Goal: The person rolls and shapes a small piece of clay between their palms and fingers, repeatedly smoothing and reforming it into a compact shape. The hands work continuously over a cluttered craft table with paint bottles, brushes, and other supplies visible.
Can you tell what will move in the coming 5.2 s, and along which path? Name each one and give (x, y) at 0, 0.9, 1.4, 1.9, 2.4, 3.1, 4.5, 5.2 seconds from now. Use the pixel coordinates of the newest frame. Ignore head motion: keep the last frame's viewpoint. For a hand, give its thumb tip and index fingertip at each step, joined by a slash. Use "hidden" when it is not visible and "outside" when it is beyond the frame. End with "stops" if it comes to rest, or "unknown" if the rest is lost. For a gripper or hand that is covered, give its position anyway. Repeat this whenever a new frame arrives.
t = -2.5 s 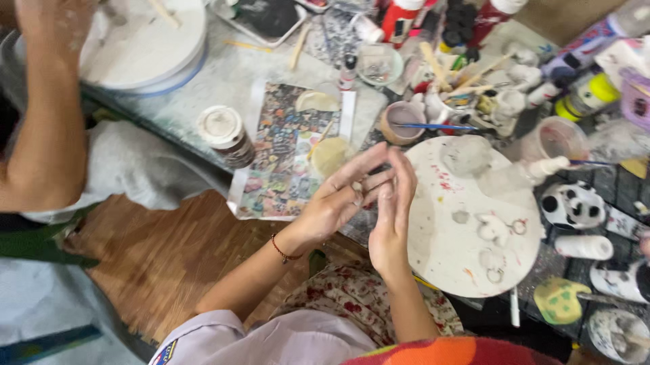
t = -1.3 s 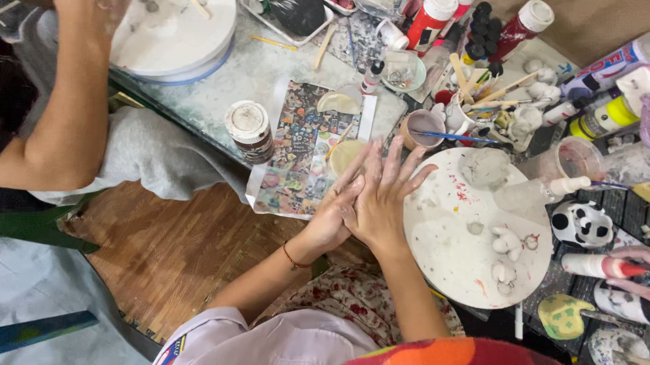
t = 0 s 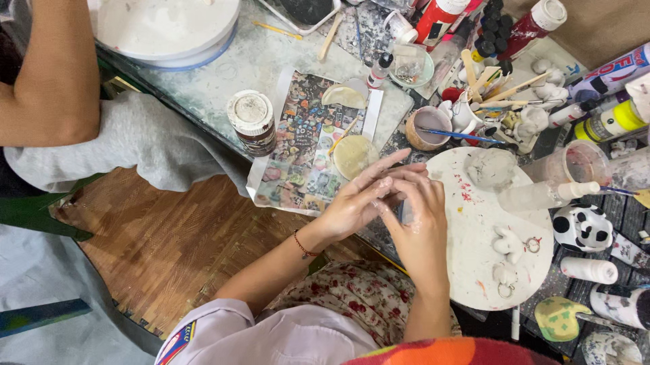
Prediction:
small piece of gray clay: hidden (461, 230) (516, 267) (521, 275) (509, 269) (528, 276) (562, 151) (555, 222)
small clear spray bottle: (540, 196) (540, 196) (540, 196) (540, 196) (540, 196) (540, 196) (536, 196) (588, 335)
left hand: (388, 181)/(410, 151) (479, 231)/(506, 198) (513, 274)/(507, 265) (540, 277)/(540, 272) (490, 251)/(507, 252) (531, 282)/(544, 278) (562, 166)/(554, 165) (545, 230)/(547, 213)
right hand: (378, 204)/(392, 184) (456, 221)/(449, 226) (538, 270)/(508, 269) (526, 287)/(491, 254) (505, 269)/(512, 263) (552, 316)/(519, 260) (488, 193)/(536, 175) (565, 328)/(616, 277)

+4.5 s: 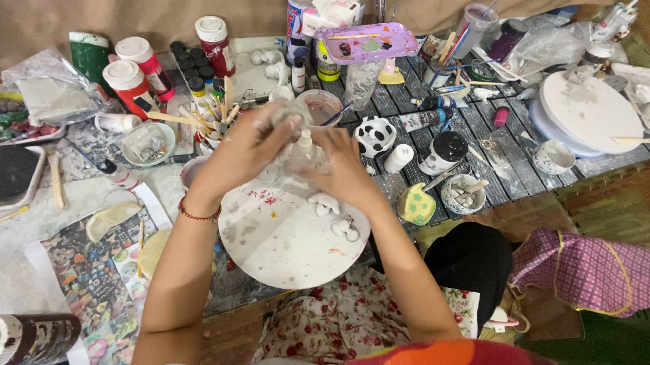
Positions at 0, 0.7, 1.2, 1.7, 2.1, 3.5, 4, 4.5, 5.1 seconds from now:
small piece of gray clay: (289, 117) (336, 161) (345, 171) (347, 164) (343, 158) (359, 172) (362, 189) (379, 193) (386, 206)
small clear spray bottle: (304, 159) (383, 233) (377, 234) (381, 227) (394, 225) (319, 149) stops
left hand: (298, 126)/(298, 127) (334, 173)/(329, 159) (338, 163)/(352, 154) (331, 142)/(367, 146) (326, 134)/(363, 138) (342, 162)/(372, 147) (349, 174)/(378, 162) (361, 182)/(388, 170) (383, 209)/(396, 191)
right hand: (301, 172)/(311, 135) (399, 224)/(395, 160) (350, 228)/(369, 206) (358, 222)/(376, 207) (373, 217)/(393, 207) (373, 204)/(394, 167) (347, 213)/(380, 181) (375, 208)/(398, 186) (402, 213)/(395, 202)

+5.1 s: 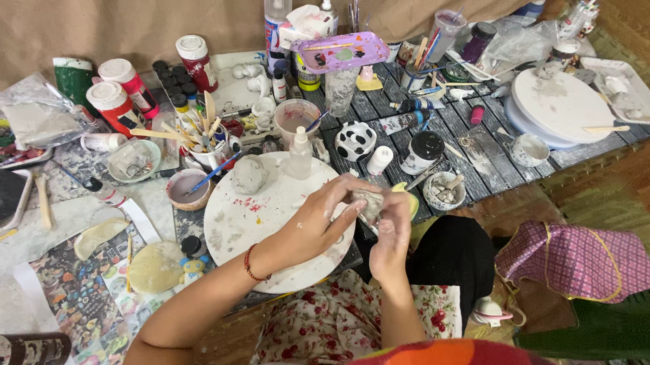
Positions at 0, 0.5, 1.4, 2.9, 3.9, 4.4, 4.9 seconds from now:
small piece of gray clay: (368, 205) (367, 214) (358, 207) (375, 204) (371, 212) (365, 219) (372, 223)
left hand: (363, 207)/(374, 190) (360, 225)/(370, 205) (348, 206)/(355, 194) (358, 221)/(363, 198) (356, 223)/(373, 202) (349, 227)/(369, 207) (360, 223)/(366, 214)
right hand: (385, 211)/(378, 201) (379, 224)/(377, 206) (351, 214)/(354, 214) (388, 217)/(370, 194) (350, 229)/(373, 199) (347, 233)/(366, 200) (359, 223)/(357, 215)

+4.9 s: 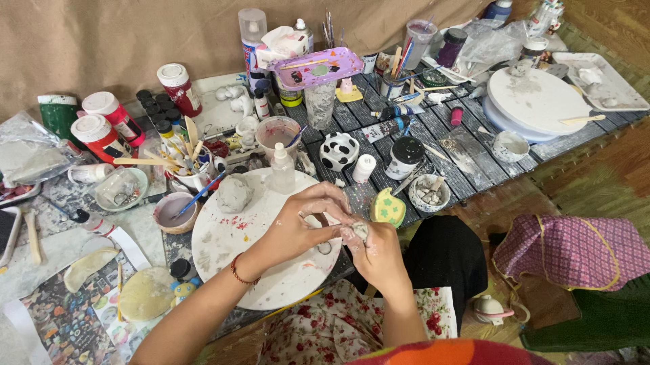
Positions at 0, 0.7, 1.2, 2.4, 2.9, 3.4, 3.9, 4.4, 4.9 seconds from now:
small piece of gray clay: (359, 231) (366, 224) (360, 213) (365, 214) (367, 209) (353, 214) (356, 215) (343, 215) (353, 219)
left hand: (346, 233)/(351, 223) (358, 239)/(350, 224) (346, 217)/(338, 214) (356, 227)/(353, 225) (348, 221)/(360, 215) (351, 232)/(342, 213) (352, 229)/(355, 215) (318, 193)/(348, 231) (348, 220)/(355, 206)
right hand: (347, 232)/(346, 224) (371, 225)/(363, 218) (399, 219)/(349, 195) (376, 215)/(344, 202) (388, 201)/(350, 192) (366, 213)/(337, 188) (381, 228)/(342, 193) (352, 216)/(338, 193) (371, 222)/(352, 186)

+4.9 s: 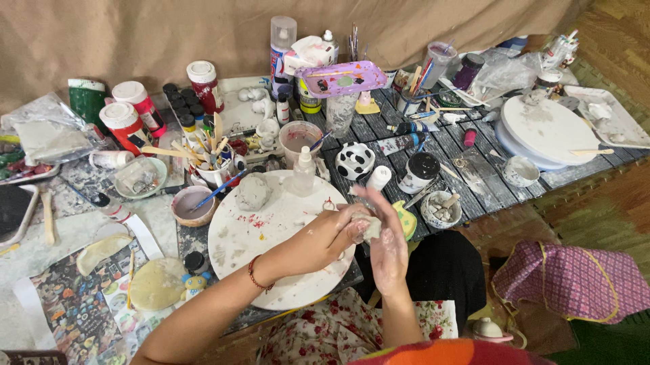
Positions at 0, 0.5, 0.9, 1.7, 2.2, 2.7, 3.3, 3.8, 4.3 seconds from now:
small piece of gray clay: (369, 227) (366, 203) (359, 201) (370, 210) (371, 221) (374, 231) (373, 220) (376, 226) (370, 221)
left hand: (365, 227)/(371, 215) (360, 217)/(360, 193) (361, 217)/(370, 165) (359, 216)/(361, 216) (359, 224)/(362, 212) (368, 237)/(366, 220) (365, 230)/(355, 223) (363, 234)/(364, 220) (354, 209)/(366, 226)
right hand: (387, 231)/(369, 195) (370, 218)/(375, 197) (351, 229)/(372, 186) (359, 224)/(371, 190) (372, 218)/(378, 205) (390, 229)/(376, 218) (381, 228)/(371, 220) (382, 227)/(369, 210) (376, 219)/(370, 212)

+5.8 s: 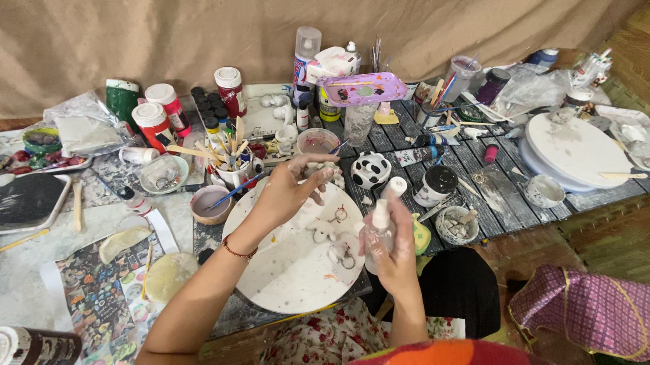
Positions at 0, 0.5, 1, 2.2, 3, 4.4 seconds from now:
small piece of gray clay: (322, 170) (335, 169) (335, 166) (320, 173) (384, 226) (381, 230)
small clear spray bottle: (378, 239) (381, 251) (393, 268) (321, 196) (328, 186) (328, 186)
left hand: (327, 174)/(335, 161) (316, 158)/(340, 160) (318, 159)/(342, 157) (317, 151)/(325, 169) (369, 229)/(362, 215) (379, 249)/(368, 232)
right hand: (369, 231)/(391, 191) (357, 242)/(377, 227) (369, 255)/(400, 249) (336, 199)/(362, 158) (391, 233)/(389, 217) (385, 239)/(390, 229)

